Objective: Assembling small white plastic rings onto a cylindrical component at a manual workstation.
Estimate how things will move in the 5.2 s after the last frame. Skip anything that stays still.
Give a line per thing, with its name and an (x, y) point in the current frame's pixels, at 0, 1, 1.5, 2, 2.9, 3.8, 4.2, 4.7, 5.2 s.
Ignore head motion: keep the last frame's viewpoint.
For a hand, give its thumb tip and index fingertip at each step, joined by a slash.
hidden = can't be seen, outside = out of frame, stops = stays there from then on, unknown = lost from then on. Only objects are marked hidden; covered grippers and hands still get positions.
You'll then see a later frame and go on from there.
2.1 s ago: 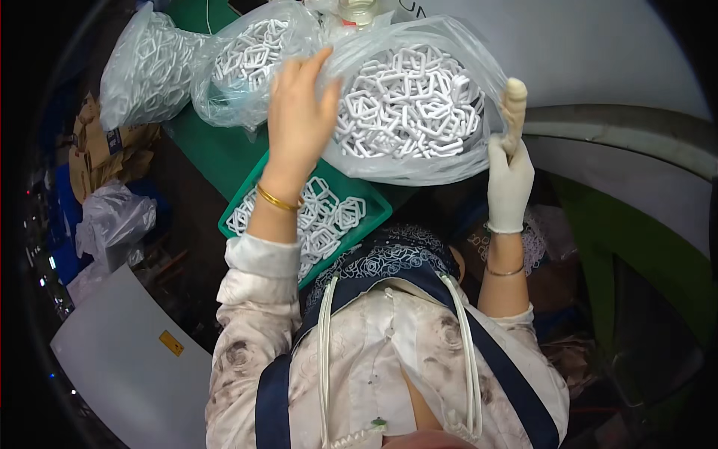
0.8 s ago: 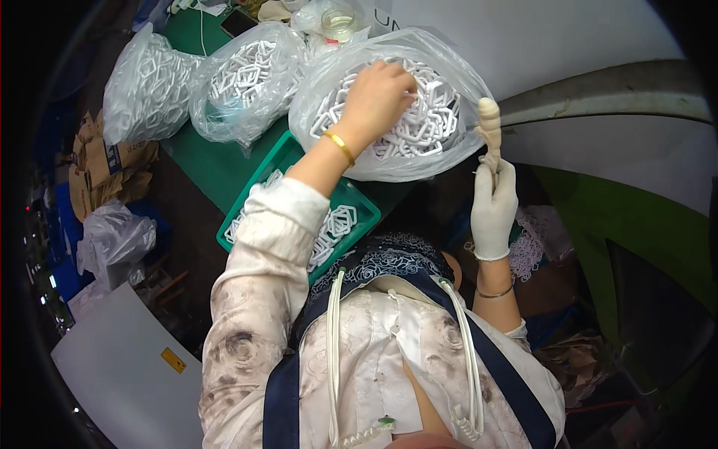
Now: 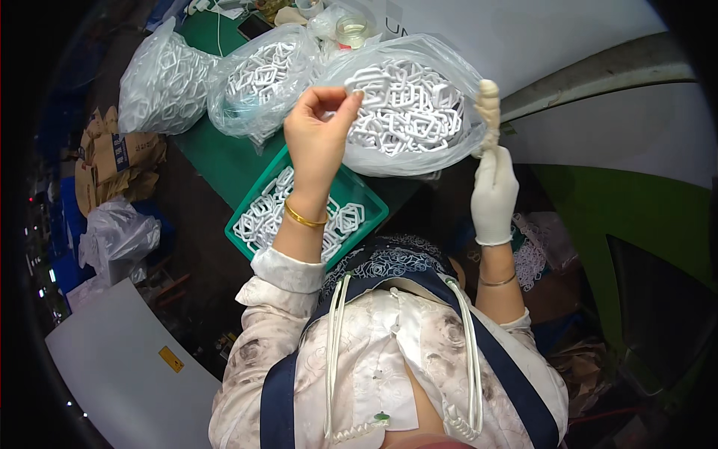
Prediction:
cream cloth-wrapped stick tool: (489, 117) (482, 121) (487, 135) (471, 142) (478, 149) (317, 198) (352, 172) (365, 162) (385, 181)
bunch of white plastic rings: hidden hidden hidden hidden hidden (314, 203) (339, 211) (347, 206) (323, 189)
left hand: (364, 100)/(356, 100) (392, 156)/(391, 147) (375, 146)/(377, 136) (352, 208)/(351, 199) (285, 187)/(283, 176) (310, 198)/(306, 188) (331, 189)/(341, 184) (343, 198)/(346, 179) (325, 174)/(328, 151)
right hand: (488, 151)/(480, 157) (486, 156)/(473, 160) (489, 171)/(479, 170) (475, 182)/(466, 177) (482, 187)/(472, 183) (351, 222)/(348, 216) (339, 241)/(349, 192) (359, 224)/(368, 204) (396, 217)/(390, 218)

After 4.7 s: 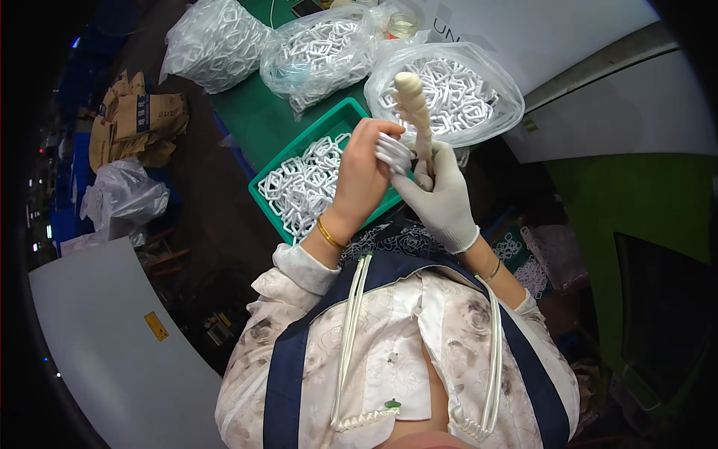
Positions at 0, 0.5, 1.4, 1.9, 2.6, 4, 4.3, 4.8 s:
cream cloth-wrapped stick tool: (417, 117) (429, 140) (441, 115) (473, 109) (420, 145) (540, 113) (536, 125) (525, 126)
bunch of white plastic rings: (394, 154) (373, 136) (398, 151) (407, 144) (391, 139) (413, 68) hidden hidden
left hand: (390, 148)/(398, 128) (378, 122)/(384, 104) (411, 139)/(430, 117) (412, 144)/(427, 116) (389, 126)/(407, 114) (420, 82)/(415, 38) (421, 119)/(433, 95) (435, 96)/(434, 98)
right hand: (403, 172)/(413, 156) (436, 173)/(428, 177) (420, 160)/(433, 145) (436, 151)/(450, 146) (438, 178)/(433, 180) (530, 141)/(514, 148) (530, 154)/(515, 161) (519, 155)/(507, 162)

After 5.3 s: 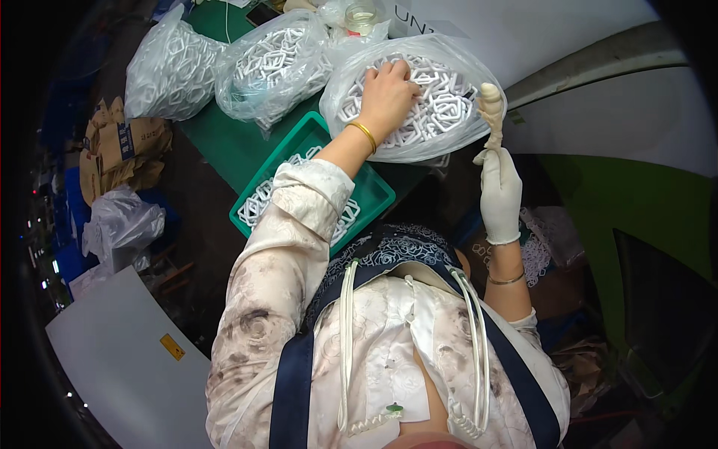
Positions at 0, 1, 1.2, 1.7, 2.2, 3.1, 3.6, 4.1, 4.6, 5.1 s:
cream cloth-wrapped stick tool: (492, 117) (484, 102) (502, 110) (495, 118) (491, 129) (381, 11) (376, 6) (383, 10) stops
left hand: (413, 102)/(415, 96) (438, 123)/(444, 91) (403, 90)/(398, 61) (392, 126)/(401, 104) (328, 166)/(327, 149) (329, 190)/(316, 172) (331, 190)/(319, 171) (310, 182)/(306, 176) (316, 165)/(309, 158) (298, 169)/(297, 164)
right hand: (491, 151)/(478, 159) (487, 138)/(473, 148) (501, 146)/(489, 153) (497, 153)/(485, 158) (498, 162)/(490, 157) (392, 8)/(400, 11) (382, 2)/outside (404, 3)/(411, 3) (407, 17)/(416, 18) (405, 17)/(411, 16)

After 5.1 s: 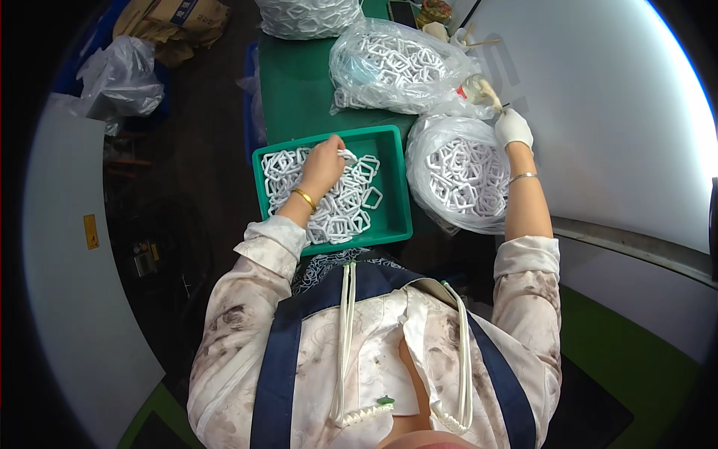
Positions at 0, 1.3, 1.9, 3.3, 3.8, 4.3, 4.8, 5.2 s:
cream cloth-wrapped stick tool: (491, 95) (456, 211) (466, 202) (444, 198) (471, 210) (396, 217) (543, 236) (535, 237)
bunch of white plastic rings: (346, 156) (417, 195) (436, 232) (426, 215) (425, 199) (426, 192) (458, 131) hidden
left hand: (340, 159)/(342, 153) (414, 191)/(425, 183) (428, 222)/(447, 204) (429, 211)/(442, 206) (419, 197)/(437, 185) (422, 188)/(439, 183) (459, 135)/(477, 107) (436, 164)/(457, 156)
right hand: (503, 113)/(504, 114) (432, 240)/(434, 231) (432, 238)/(442, 225) (419, 236)/(437, 230) (452, 245)/(442, 243) (410, 255)/(409, 253) (516, 257)/(501, 253) (513, 258)/(499, 254)

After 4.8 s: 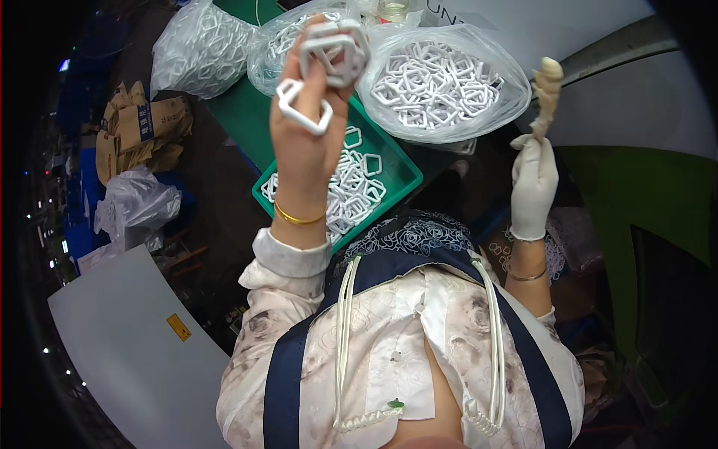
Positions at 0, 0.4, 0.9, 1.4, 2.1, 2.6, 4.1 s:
cream cloth-wrapped stick tool: (546, 99) (543, 106) (536, 111) (529, 109) (507, 112) (485, 108) (469, 112)
left hand: (326, 66)/(331, 27) (395, 98)/(409, 76) (434, 88)/(437, 69) (447, 104)/(442, 76) (359, 159)/(355, 147) (363, 160)/(360, 155) (354, 174)/(359, 167)
right hand: (529, 140)/(512, 144) (531, 143)/(515, 148) (526, 150)/(512, 156) (521, 151)/(506, 157) (503, 155)/(491, 159) (483, 154)/(474, 158) (472, 156)/(467, 159)

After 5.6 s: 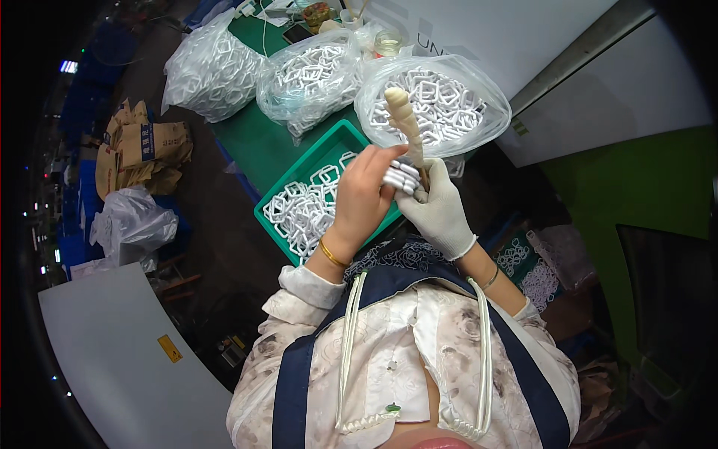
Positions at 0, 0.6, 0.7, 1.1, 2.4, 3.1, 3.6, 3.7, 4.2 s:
cream cloth-wrapped stick tool: (407, 128) (412, 133) (404, 129) (393, 126) (413, 137) (536, 133) (520, 125) (519, 125) (514, 129)
bunch of white plastic rings: (402, 177) (384, 164) (387, 167) (382, 166) (376, 154) hidden hidden hidden hidden
white plastic ring: (349, 162) (349, 162) (349, 162) (349, 162) (349, 162) (349, 162) (349, 162) (349, 162) (363, 167)
left hand: (387, 174)/(398, 144) (388, 156)/(407, 146) (393, 159)/(412, 147) (390, 154)/(403, 141) (371, 141)/(390, 124) (376, 133)/(371, 103) (350, 185)/(348, 172) (347, 183)/(346, 174) (358, 173)/(354, 170)
right hand: (402, 189)/(410, 169) (416, 177)/(417, 173) (406, 178)/(411, 172) (398, 175)/(411, 158) (443, 171)/(440, 176) (528, 170)/(512, 175) (517, 163)/(501, 169) (516, 163)/(500, 168) (510, 170)/(497, 175)

